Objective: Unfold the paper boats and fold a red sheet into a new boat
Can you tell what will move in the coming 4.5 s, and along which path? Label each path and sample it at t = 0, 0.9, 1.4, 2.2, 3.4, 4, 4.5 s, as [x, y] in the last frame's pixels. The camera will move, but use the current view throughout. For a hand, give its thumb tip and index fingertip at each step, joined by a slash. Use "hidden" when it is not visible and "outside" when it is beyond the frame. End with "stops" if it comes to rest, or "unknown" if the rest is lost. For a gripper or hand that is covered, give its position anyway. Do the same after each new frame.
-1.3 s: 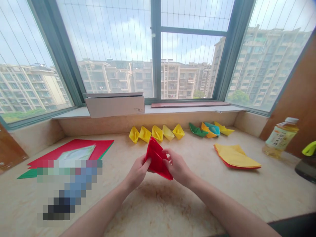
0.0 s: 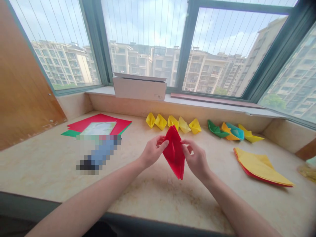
red origami paper: [174, 152] [171, 158] [176, 157] [168, 164] [177, 145] stops
left hand: [170, 141]/[171, 140] [167, 139]/[170, 139] [167, 139]/[171, 144] [165, 139]/[165, 143] [165, 136]/[166, 140] [173, 144]/[171, 145] [172, 142]/[173, 143]
right hand: [183, 146]/[181, 143] [179, 147]/[175, 148] [179, 145]/[175, 147] [176, 153]/[171, 148] [184, 147]/[184, 131] [178, 149]/[177, 137] [191, 142]/[181, 136]

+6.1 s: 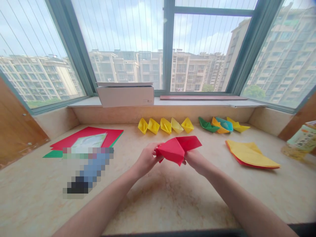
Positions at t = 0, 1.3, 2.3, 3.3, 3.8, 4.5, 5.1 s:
red origami paper: [176, 149] [173, 153] [171, 146] [171, 170] [172, 169] [169, 150] [166, 163]
left hand: [167, 154]/[167, 148] [165, 154]/[165, 144] [147, 137]/[150, 142] [156, 141]/[158, 142] [156, 139]/[157, 140] [143, 131]/[144, 133] [143, 144]/[141, 136]

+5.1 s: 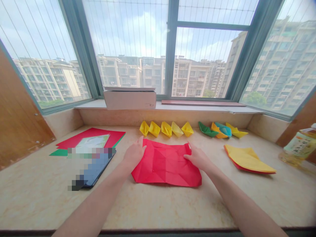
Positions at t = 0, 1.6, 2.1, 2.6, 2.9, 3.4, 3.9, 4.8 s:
red origami paper: [166, 164] [168, 165] [169, 170] [167, 169] [170, 170] stops
pale yellow origami paper: [177, 130] [177, 130] [177, 130] [177, 130] [177, 130] [177, 130] [177, 130] [169, 142]
right hand: [185, 155]/[185, 144] [174, 155]/[175, 149] [170, 166]/[165, 159] [169, 167]/[165, 159] [169, 167]/[164, 160] [177, 169]/[176, 158] [180, 148]/[178, 148] [181, 149]/[178, 150]

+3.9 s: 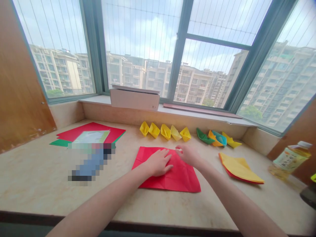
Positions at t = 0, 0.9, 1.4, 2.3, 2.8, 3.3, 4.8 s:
pale yellow origami paper: [175, 134] [168, 144] [168, 146] [173, 145] stops
left hand: [173, 166]/[172, 157] [171, 154]/[172, 150] [172, 156]/[170, 148] [170, 153]/[167, 150] [168, 150]/[170, 146] [171, 154]/[171, 150] [164, 147]/[163, 149]
right hand: [177, 151]/[176, 151] [179, 151]/[176, 152] [177, 155]/[176, 153] [177, 155]/[177, 147] [179, 155]/[178, 155] [181, 155]/[176, 152] [185, 154]/[179, 156]

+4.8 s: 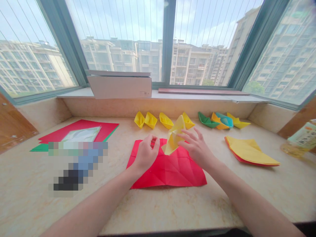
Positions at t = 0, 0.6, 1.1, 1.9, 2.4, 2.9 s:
pale yellow origami paper: [174, 136] [165, 141] [168, 137] [165, 130] [170, 125] [170, 124]
left hand: [160, 139]/[160, 142] [160, 145]/[164, 137] [163, 141]/[166, 135] [162, 141]/[162, 137] [164, 140]/[164, 132] [167, 144]/[169, 141]
right hand: [186, 144]/[179, 146] [179, 149]/[173, 153] [181, 147]/[173, 144] [187, 138]/[183, 138] [193, 131]/[192, 131] [198, 127]/[196, 126]

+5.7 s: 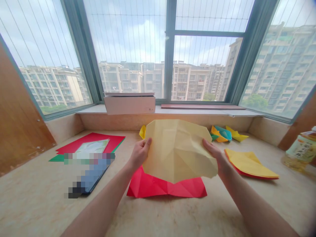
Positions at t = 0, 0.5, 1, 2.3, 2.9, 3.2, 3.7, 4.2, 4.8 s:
pale yellow origami paper: [178, 149] [172, 167] [170, 176] stops
bright yellow origami paper: [188, 133] [188, 133] [188, 133] [188, 133] [188, 133] [188, 133] [185, 131] [165, 141] [164, 138]
left hand: [154, 139]/[155, 147] [146, 147]/[145, 150] [145, 152]/[147, 150] [172, 158]/[173, 156] [168, 157]/[170, 154] [171, 159]/[175, 161] [171, 157]/[174, 154] [165, 146]/[166, 144] [163, 146]/[165, 142]
right hand: [202, 139]/[193, 141] [193, 156]/[186, 145] [188, 152]/[189, 158] [165, 176]/[164, 156] [171, 159]/[170, 155] [179, 148]/[178, 142] [192, 138]/[188, 138] [168, 160]/[166, 157] [182, 146]/[182, 149]

